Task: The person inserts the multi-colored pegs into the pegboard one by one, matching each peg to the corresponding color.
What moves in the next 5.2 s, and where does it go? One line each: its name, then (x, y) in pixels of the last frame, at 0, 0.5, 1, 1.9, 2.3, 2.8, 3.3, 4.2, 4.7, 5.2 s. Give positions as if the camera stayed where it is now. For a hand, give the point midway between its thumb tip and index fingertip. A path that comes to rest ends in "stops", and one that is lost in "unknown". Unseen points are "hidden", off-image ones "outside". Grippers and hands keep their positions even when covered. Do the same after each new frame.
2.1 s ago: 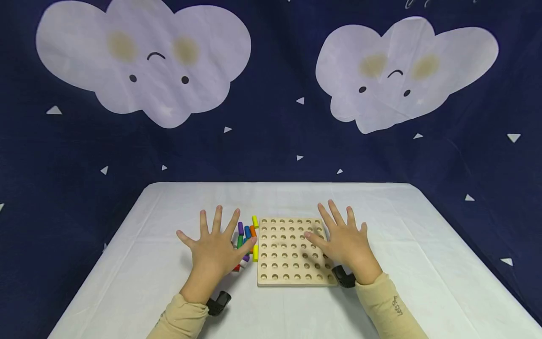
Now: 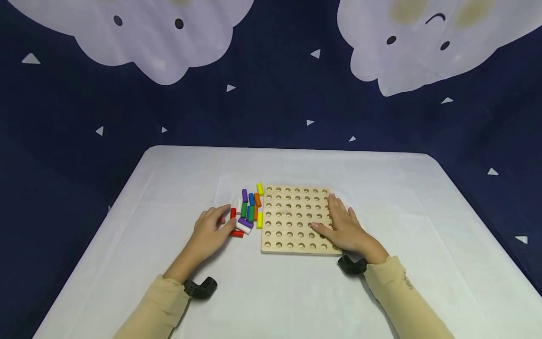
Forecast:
red peg: (236, 234) (235, 232) (236, 233) (235, 220) (234, 208) (261, 184) (271, 182) stops
left hand: (233, 213) (239, 234) (241, 237) (237, 223) (238, 211) (264, 188) (273, 186) (243, 183) (234, 214) (234, 215)

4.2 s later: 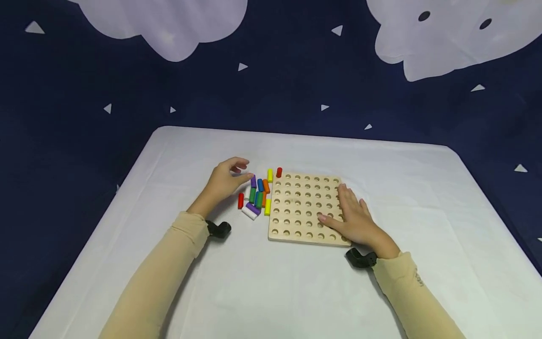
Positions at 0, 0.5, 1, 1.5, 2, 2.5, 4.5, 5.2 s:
red peg: (240, 201) (241, 198) (240, 196) (237, 191) (243, 180) (267, 166) (290, 171) (289, 172)
left hand: (252, 169) (242, 201) (242, 202) (238, 195) (244, 184) (271, 167) (292, 174) (290, 171)

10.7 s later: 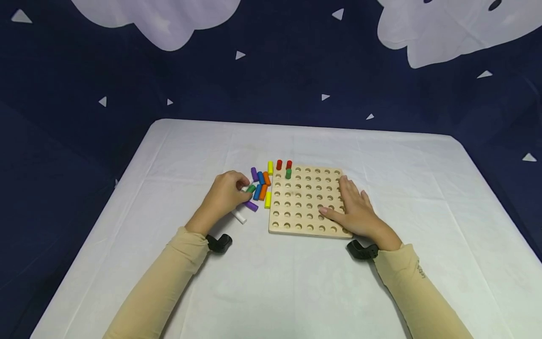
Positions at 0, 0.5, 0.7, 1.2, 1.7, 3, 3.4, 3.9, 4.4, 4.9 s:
green peg: (251, 189) (246, 191) (245, 191) (245, 191) (252, 178) (279, 170) stops
left hand: (251, 190) (246, 192) (245, 193) (247, 195) (253, 181) (281, 173) (281, 176) (265, 174) (249, 204) (251, 207)

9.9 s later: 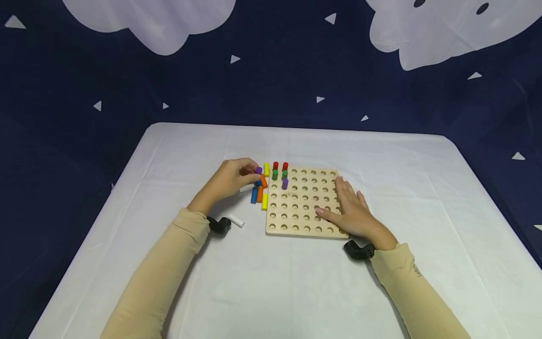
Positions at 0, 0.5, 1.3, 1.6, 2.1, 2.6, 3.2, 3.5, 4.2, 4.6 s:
purple peg: (258, 171) (270, 175) (276, 180) stops
left hand: (261, 175) (273, 180) (279, 184) (278, 183) (278, 186) (264, 171) stops

